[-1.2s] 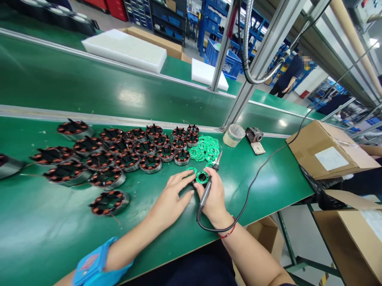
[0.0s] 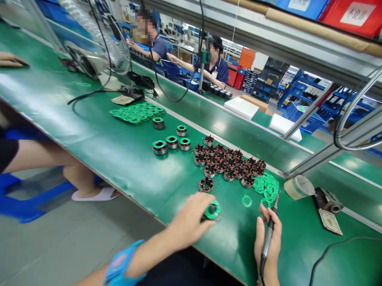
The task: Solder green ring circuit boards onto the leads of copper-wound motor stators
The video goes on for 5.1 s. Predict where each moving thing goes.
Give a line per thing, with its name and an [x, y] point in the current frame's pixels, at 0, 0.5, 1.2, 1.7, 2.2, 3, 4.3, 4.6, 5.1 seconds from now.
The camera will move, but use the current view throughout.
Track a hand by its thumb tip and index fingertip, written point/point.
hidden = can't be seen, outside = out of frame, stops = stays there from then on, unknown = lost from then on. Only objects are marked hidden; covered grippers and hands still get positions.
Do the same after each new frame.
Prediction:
soldering iron: [269, 232] [266, 236] [250, 206] [279, 243] [277, 245] [278, 245] [272, 220] [266, 221] [270, 227]
copper-wound stator with green ring board: [211, 211] [167, 153] stops
copper-wound motor stator: [207, 185] [207, 185] [219, 207] [236, 209] [240, 205] [239, 206] [245, 216] [244, 216] [248, 214]
green ring circuit board: [247, 201] [247, 201] [247, 201] [247, 201] [247, 201] [247, 201] [253, 216] [252, 220] [258, 217]
left hand: [211, 220]/[216, 203] [168, 168]/[173, 159] [219, 216]/[218, 201] [234, 214]/[242, 203] [239, 212]/[243, 197] [240, 211]/[240, 196] [241, 226]/[245, 213] [240, 224]/[244, 212] [243, 214]/[242, 221]
right hand: [256, 220]/[265, 212] [257, 222]/[259, 214] [239, 207]/[245, 193] [266, 224]/[265, 215] [261, 226]/[259, 224] [260, 224]/[257, 222] [263, 207]/[265, 201] [252, 212]/[260, 201] [255, 222]/[263, 205]

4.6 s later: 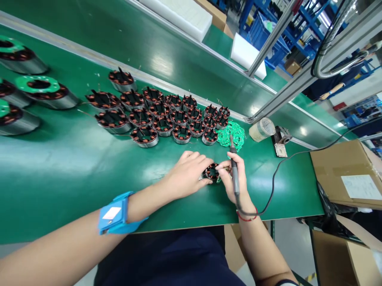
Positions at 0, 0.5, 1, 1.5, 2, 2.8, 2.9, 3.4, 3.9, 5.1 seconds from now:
soldering iron: [235, 172] [238, 174] [227, 177] [233, 180] [228, 182] [220, 174] [223, 170] [226, 182] [246, 191] [234, 165]
copper-wound motor stator: [211, 172] [216, 172] [213, 169] [212, 175] [211, 174] [209, 170] [212, 168] [209, 169] [209, 170] [217, 167]
green ring circuit board: [220, 176] [227, 169] [217, 167] [214, 173] [212, 173] [210, 169] [214, 166] [211, 167] [210, 168] [219, 166]
left hand: [209, 178]/[211, 167] [209, 172]/[210, 177] [204, 173]/[215, 164] [215, 175]/[219, 170] [212, 177]/[218, 171] [200, 174]/[200, 169] [200, 169]/[194, 175] [208, 163]/[201, 168] [204, 161]/[198, 168] [208, 163]/[206, 164]
right hand: [218, 169]/[226, 154] [223, 174]/[230, 156] [214, 174]/[223, 159] [219, 178]/[228, 164] [217, 181]/[227, 165] [213, 178]/[210, 157] [212, 173]/[213, 155] [215, 175]/[212, 160] [234, 184]/[223, 183] [215, 173]/[226, 155]

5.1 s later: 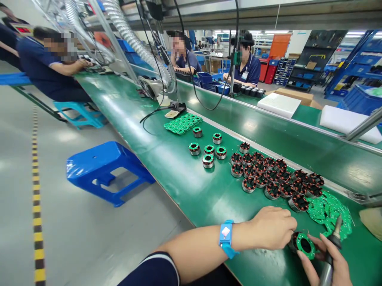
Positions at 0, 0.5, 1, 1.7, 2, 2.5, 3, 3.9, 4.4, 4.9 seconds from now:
soldering iron: [330, 258] [307, 265] outside outside outside [336, 282] [325, 266] outside outside outside
copper-wound motor stator: [302, 245] [295, 246] [295, 246] [293, 246] [292, 245] [293, 246] [301, 243] [297, 244] [295, 242] [294, 243]
green ring circuit board: [306, 245] [295, 249] [296, 244] [294, 245] [294, 243] [294, 246] [303, 242] [298, 241] stops
left hand: [292, 233]/[288, 233] [299, 242]/[294, 243] [288, 231]/[281, 233] [283, 228]/[280, 231] [284, 228]/[281, 230] [283, 229]/[280, 231] [289, 243]/[285, 236] [290, 229]/[282, 232] [287, 226]/[282, 228] [285, 226]/[282, 228]
right hand: [297, 252]/[315, 234] [289, 252]/[293, 230] [315, 266]/[316, 243] outside/[318, 272] outside/[320, 276] [312, 257]/[319, 237] [294, 250]/[317, 231] [312, 259]/[313, 238] outside/[319, 270] outside/[318, 268]

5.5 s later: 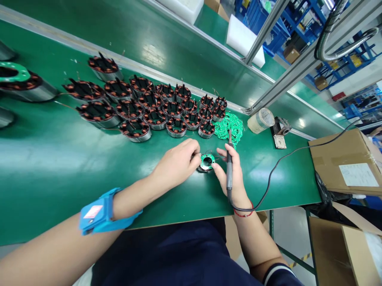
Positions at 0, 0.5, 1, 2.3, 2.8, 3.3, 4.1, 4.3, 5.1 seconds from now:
soldering iron: [229, 168] [220, 174] [216, 173] [223, 175] [219, 171] [221, 169] [213, 170] [219, 167] [212, 177]
copper-wound motor stator: [207, 163] [207, 162] [206, 161] [202, 163] [204, 162] [205, 159] [205, 160] [207, 158] [192, 170]
green ring circuit board: [208, 160] [207, 160] [207, 159] [207, 162] [206, 160] [207, 157] [205, 158] [208, 156] [194, 169]
left hand: [197, 155]/[194, 157] [207, 168]/[209, 152] [204, 166]/[209, 155] [205, 168]/[209, 155] [201, 163]/[208, 150] [198, 155]/[200, 151] [194, 174]/[198, 162] [195, 173]/[197, 159] [190, 176]/[201, 158]
right hand: [213, 164]/[223, 145] [214, 166]/[216, 154] [204, 164]/[213, 152] [205, 171]/[219, 155] [201, 167]/[216, 152] [202, 165]/[217, 150] [202, 163]/[207, 148] [205, 164]/[215, 149] [197, 176]/[202, 156]

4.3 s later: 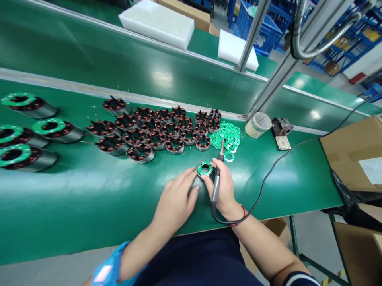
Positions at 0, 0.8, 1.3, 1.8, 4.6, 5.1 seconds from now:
soldering iron: [217, 177] [211, 188] [219, 176] [224, 175] [269, 155] [267, 154]
copper-wound motor stator: [205, 170] [194, 182] [64, 151] [30, 149] hidden hidden
green ring circuit board: [205, 168] [195, 182] [63, 149] hidden hidden hidden
copper-wound stator with green ring board: [19, 137] [19, 137] [19, 137] [15, 123] hidden hidden
copper-wound stator with green ring board: hidden outside outside outside hidden [41, 118]
left hand: [196, 185]/[198, 171] [193, 188]/[201, 170] [79, 155]/[58, 134] [21, 125]/[1, 112] unknown
right hand: [204, 175]/[211, 160] [198, 188]/[199, 170] [206, 178]/[209, 165] [213, 174]/[216, 163] [260, 143]/[261, 139] [259, 142]/[261, 137]

